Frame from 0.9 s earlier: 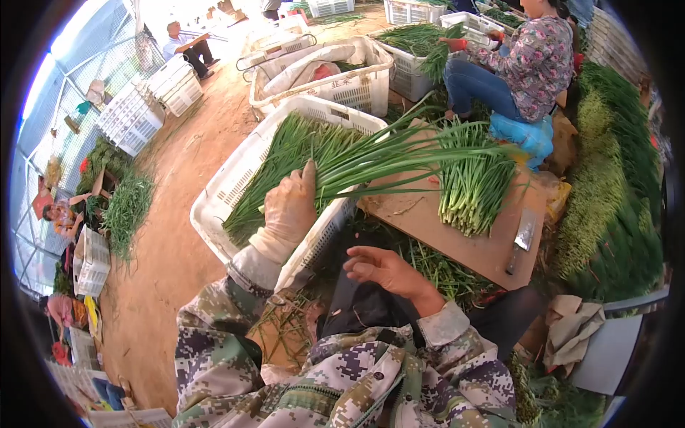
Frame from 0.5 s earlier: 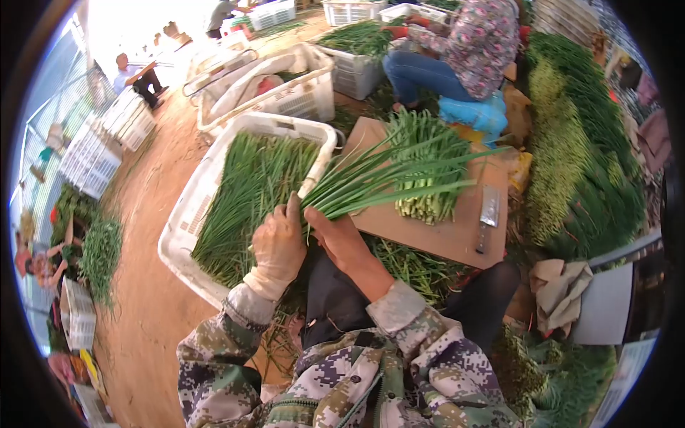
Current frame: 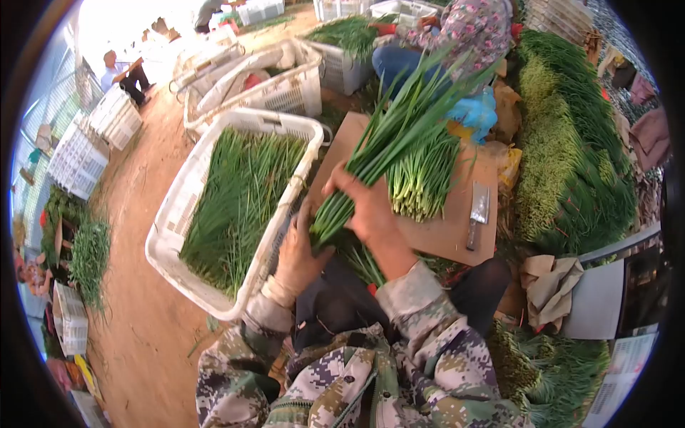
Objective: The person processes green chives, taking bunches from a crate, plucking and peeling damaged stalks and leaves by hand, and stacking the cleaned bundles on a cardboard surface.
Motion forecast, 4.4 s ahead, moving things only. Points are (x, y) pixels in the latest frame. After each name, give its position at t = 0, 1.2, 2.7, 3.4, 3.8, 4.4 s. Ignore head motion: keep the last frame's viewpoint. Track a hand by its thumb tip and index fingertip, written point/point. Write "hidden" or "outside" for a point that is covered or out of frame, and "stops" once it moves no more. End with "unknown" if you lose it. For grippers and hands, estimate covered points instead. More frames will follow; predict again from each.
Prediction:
bunch of green chives: (387, 141) (213, 177) (317, 194) (298, 198) (259, 194) (280, 214)
left hand: (328, 247)/(308, 199) (224, 151)/(238, 170) (271, 162)/(280, 169) (255, 174)/(263, 174) (219, 183)/(234, 180) (240, 194)/(252, 195)
right hand: (338, 172)/(340, 172) (318, 251)/(325, 255) (405, 214)/(399, 220) (386, 243)/(385, 242) (416, 280)/(416, 279) (365, 209)/(362, 218)

